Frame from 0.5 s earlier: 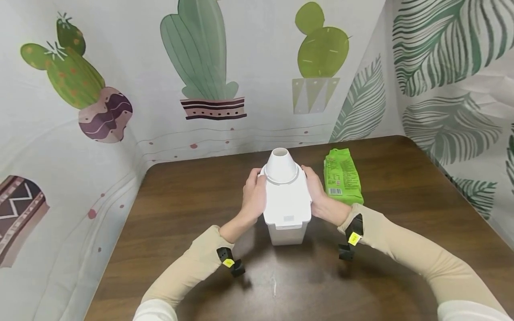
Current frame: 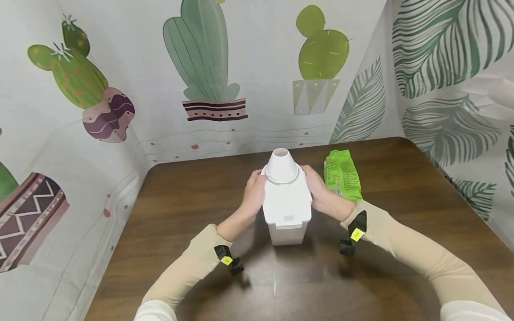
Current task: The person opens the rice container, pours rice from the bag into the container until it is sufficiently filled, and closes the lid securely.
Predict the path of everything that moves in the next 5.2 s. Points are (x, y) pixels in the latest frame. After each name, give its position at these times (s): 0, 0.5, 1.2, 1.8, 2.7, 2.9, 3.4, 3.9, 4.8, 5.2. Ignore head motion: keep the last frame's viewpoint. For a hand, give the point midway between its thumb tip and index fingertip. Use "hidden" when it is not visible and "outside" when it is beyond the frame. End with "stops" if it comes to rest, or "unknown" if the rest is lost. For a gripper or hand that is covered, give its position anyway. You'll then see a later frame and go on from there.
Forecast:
white rice container with cup-topped lid: (286, 198) (286, 198) (285, 198) (286, 198) (286, 198) (285, 197) (286, 197) (286, 193) (285, 181) (285, 178)
left hand: (267, 172) (269, 173) (270, 171) (272, 169) (270, 165) (267, 166) (267, 178) (269, 175) (268, 164) (268, 161)
right hand: (297, 170) (295, 169) (295, 168) (294, 168) (297, 170) (299, 170) (301, 175) (299, 171) (297, 160) (297, 157)

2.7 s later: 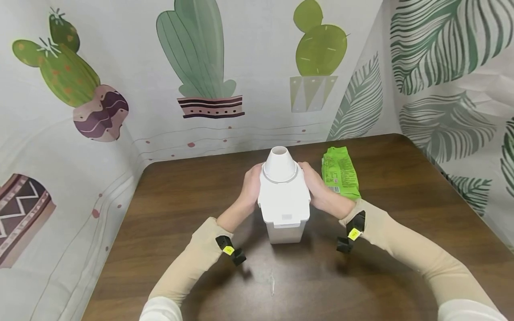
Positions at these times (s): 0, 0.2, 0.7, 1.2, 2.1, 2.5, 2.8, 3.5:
white rice container with cup-topped lid: (284, 196) (283, 196) (284, 196) (284, 192) (282, 180) (283, 176) (282, 174) (281, 169)
left hand: (267, 164) (264, 165) (264, 176) (267, 173) (265, 162) (266, 159) (265, 157) (264, 153)
right hand: (294, 168) (296, 169) (298, 173) (297, 170) (295, 158) (294, 155) (294, 153) (293, 148)

